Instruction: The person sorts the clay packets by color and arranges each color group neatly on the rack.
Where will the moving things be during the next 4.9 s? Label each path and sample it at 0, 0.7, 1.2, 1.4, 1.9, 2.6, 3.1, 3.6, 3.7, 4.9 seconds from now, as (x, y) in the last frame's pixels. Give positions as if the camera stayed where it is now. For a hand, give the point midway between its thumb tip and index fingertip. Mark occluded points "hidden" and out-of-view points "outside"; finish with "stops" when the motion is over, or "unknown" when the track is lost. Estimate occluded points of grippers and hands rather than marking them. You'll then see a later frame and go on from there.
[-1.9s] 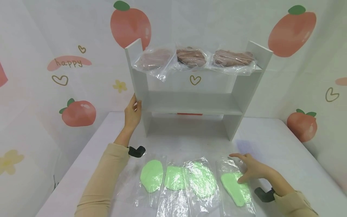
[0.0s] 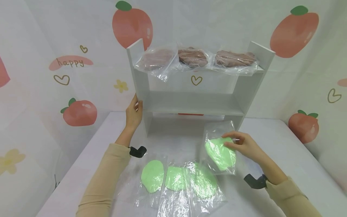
green clay packet: (220, 153) (204, 139) (192, 131) (188, 127) (181, 116) (170, 109) (165, 106) (161, 104) (160, 104) (158, 101)
right hand: (223, 143) (210, 129) (198, 124) (194, 120) (185, 110) (172, 103) (168, 102) (166, 103) stops

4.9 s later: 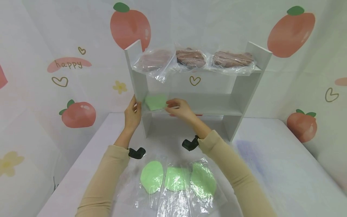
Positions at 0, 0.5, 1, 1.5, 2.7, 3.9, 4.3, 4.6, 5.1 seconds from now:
green clay packet: (203, 181) (203, 181) (203, 181) (203, 181) (203, 181) (202, 171) (202, 160) (203, 155) (206, 146)
right hand: (164, 106) (174, 119) (189, 135) (198, 150) (201, 173) (199, 166) (201, 158) (203, 154) (207, 145)

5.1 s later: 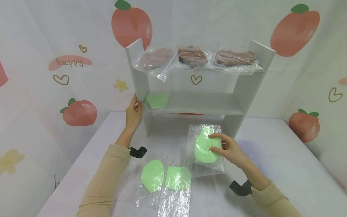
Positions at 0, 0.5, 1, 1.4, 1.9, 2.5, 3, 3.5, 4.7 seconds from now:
green clay packet: (208, 146) (210, 135) (210, 126) (208, 120) (200, 113) (193, 105) (191, 102) (187, 102) (179, 100)
right hand: (208, 145) (212, 134) (212, 124) (211, 116) (204, 107) (197, 101) (195, 97) (190, 99) (184, 101)

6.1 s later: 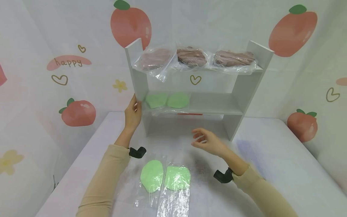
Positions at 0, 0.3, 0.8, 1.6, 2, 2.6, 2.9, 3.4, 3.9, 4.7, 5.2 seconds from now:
green clay packet: (177, 179) (177, 179) (177, 179) (177, 179) (178, 178) (177, 176) (178, 171) (184, 162) (186, 158) (196, 144) (203, 134)
right hand: (190, 139) (188, 151) (185, 164) (180, 173) (180, 175) (178, 173) (180, 168) (186, 159) (189, 156) (200, 143) (208, 135)

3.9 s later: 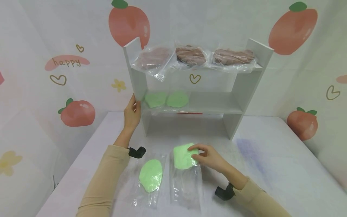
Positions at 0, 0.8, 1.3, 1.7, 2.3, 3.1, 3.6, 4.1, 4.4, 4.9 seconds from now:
green clay packet: (185, 157) (195, 143) (202, 133) (207, 126) (212, 116) (212, 107) (210, 104) (206, 101) (203, 99) (200, 98)
right hand: (188, 155) (200, 143) (207, 134) (212, 128) (218, 119) (216, 109) (213, 103) (210, 99) (209, 97) (207, 99)

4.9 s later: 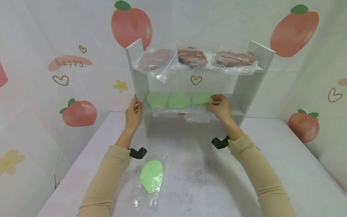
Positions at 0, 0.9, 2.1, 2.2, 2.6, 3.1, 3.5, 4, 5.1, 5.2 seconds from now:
green clay packet: (152, 177) (152, 177) (152, 177) (152, 177) (152, 177) (152, 177) (152, 177) (152, 176) (168, 171) (173, 169)
right hand: (208, 100) (205, 105) (175, 149) (172, 153) (164, 161) (158, 163) (154, 167) (155, 171) (169, 161) (170, 159)

